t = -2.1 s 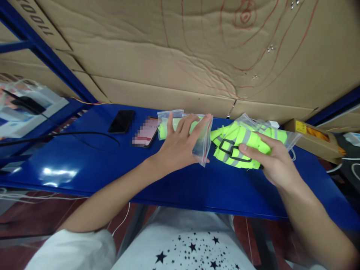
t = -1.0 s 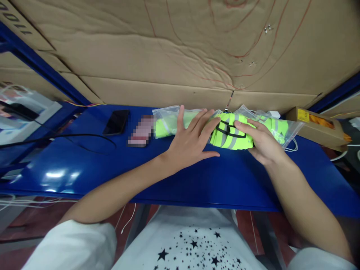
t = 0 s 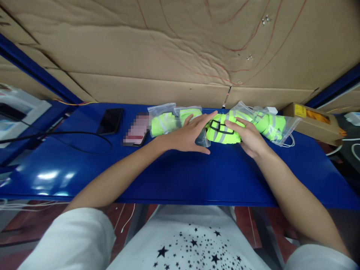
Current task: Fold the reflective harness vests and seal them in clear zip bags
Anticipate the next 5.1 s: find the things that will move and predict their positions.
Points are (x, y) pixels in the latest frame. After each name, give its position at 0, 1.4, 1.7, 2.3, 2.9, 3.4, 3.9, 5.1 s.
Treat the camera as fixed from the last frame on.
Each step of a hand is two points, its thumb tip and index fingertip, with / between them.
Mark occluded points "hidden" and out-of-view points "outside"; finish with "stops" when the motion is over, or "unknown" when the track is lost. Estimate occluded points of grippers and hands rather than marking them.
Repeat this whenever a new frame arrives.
neon reflective harness vest: (223, 130) (221, 142) (222, 135) (214, 134) (189, 152) (186, 168) (188, 173) (183, 177)
clear zip bag: (200, 135) (181, 139) (182, 130) (181, 132) (193, 151) (188, 163) (190, 166) (186, 171)
left hand: (212, 155)/(219, 113) (216, 156)/(232, 128) (214, 158)/(231, 119) (214, 147)/(228, 117) (217, 153)/(224, 118) (196, 145)/(206, 143) (199, 155)/(203, 135) (197, 141)/(205, 146)
right hand: (224, 122)/(225, 119) (216, 140)/(220, 130) (221, 127)/(229, 123) (215, 135)/(214, 128) (210, 146)/(199, 137) (203, 161)/(197, 151) (212, 148)/(201, 149) (208, 158)/(213, 159)

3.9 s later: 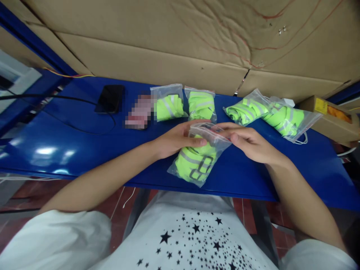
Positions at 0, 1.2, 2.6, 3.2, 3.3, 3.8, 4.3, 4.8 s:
neon reflective harness vest: (195, 163) (189, 167) (190, 155) (192, 160) (192, 160) (194, 165) (196, 164) (197, 171)
clear zip bag: (198, 156) (192, 160) (193, 149) (194, 153) (194, 153) (196, 159) (198, 159) (199, 166)
left hand: (210, 145)/(212, 124) (209, 129)/(214, 136) (196, 112)/(204, 133) (199, 116)/(207, 131) (198, 116)/(207, 129) (205, 123)/(209, 135) (206, 128)/(205, 135) (206, 131)/(208, 140)
right hand: (225, 138)/(211, 139) (217, 149)/(221, 150) (221, 135)/(224, 136) (217, 137)/(221, 139) (216, 137)/(219, 138) (212, 139)/(214, 140) (214, 142)/(215, 141) (210, 142)/(214, 144)

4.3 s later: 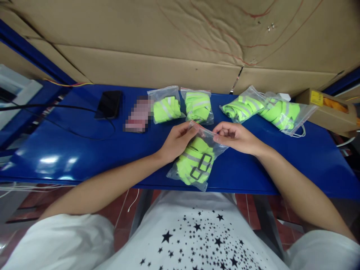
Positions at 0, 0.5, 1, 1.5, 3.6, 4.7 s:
neon reflective harness vest: (195, 162) (196, 169) (195, 170) (196, 171) (222, 102) (222, 102)
clear zip bag: (196, 157) (198, 163) (197, 164) (197, 167) (222, 101) (222, 101)
neon reflective harness vest: (282, 113) (282, 113) (282, 113) (282, 113) hidden (211, 125)
clear zip bag: (287, 113) (287, 113) (287, 113) (287, 113) hidden (204, 135)
left hand: (203, 126)/(202, 134) (203, 129)/(206, 138) (206, 136)/(206, 139) (204, 135)/(206, 141) (209, 146)/(212, 140) (212, 149)/(207, 148)
right hand: (211, 140)/(212, 138) (207, 140)/(212, 141) (204, 144)/(214, 147) (205, 142)/(215, 150) unknown

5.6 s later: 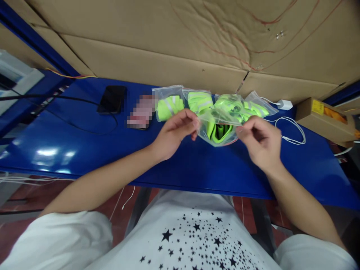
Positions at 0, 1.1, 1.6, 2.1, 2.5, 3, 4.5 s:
neon reflective harness vest: (219, 130) (201, 102) (216, 141) (224, 152) stops
clear zip bag: (218, 127) hidden (277, 90) (300, 105) stops
neon reflective harness vest: (253, 110) (253, 110) (253, 110) (253, 110) (253, 110) (236, 122) (228, 137)
clear zip bag: (256, 107) (256, 107) (256, 107) (256, 107) (256, 107) (237, 124) (227, 137)
left hand: (205, 125)/(199, 127) (190, 117)/(187, 111) (205, 147)/(208, 117) (213, 176)/(230, 151) (212, 167)/(228, 166) (218, 149)/(218, 151) (212, 142)/(205, 151)
right hand: (231, 132)/(238, 140) (246, 42)/(258, 43) unknown

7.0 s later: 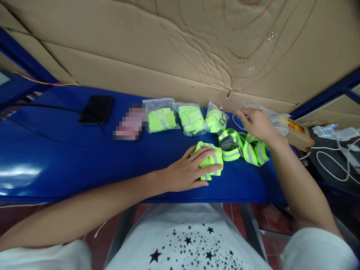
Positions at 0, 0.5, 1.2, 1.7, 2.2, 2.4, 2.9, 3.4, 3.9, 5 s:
neon reflective harness vest: (215, 121) (229, 103) (257, 121) (203, 139) (207, 136) (208, 133) (208, 135) (206, 136) (203, 139) (241, 130)
clear zip bag: (215, 119) (230, 99) (264, 115) (207, 143) (205, 140) (205, 138) (205, 140) (204, 138) (203, 141) (263, 72)
neon reflective harness vest: (209, 160) (216, 152) (217, 122) stops
left hand: (208, 183)/(221, 169) (224, 187)/(244, 178) (215, 150)/(217, 149) (206, 160)/(203, 157) (205, 158)/(204, 149) (202, 151)/(202, 147) (203, 155)/(204, 150) (202, 154)/(197, 158) (193, 147)/(197, 154) (201, 155)/(200, 163)

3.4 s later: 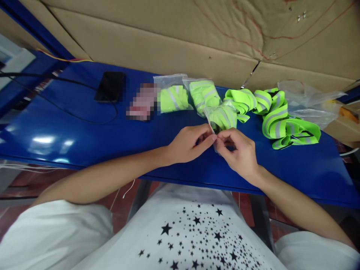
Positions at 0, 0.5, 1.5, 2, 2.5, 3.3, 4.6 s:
neon reflective harness vest: (223, 117) (219, 121) (270, 111) stops
clear zip bag: (220, 120) (218, 124) (331, 13) (324, 94) (304, 102) (315, 104) (315, 104)
clear zip bag containing a folded neon vest: (203, 96) (203, 96) (203, 96) (203, 96) (203, 96) (214, 112) (222, 127)
left hand: (217, 139)/(210, 143) (206, 130)/(210, 138) (215, 140)/(213, 148) (216, 144)/(214, 151) (217, 148)/(214, 155) (205, 110)/(201, 117) (199, 126)/(197, 128)
right hand: (218, 141)/(218, 144) (249, 112)/(243, 117) outside outside (310, 85)/(311, 86) (240, 125)/(226, 107) (218, 138)/(220, 140)

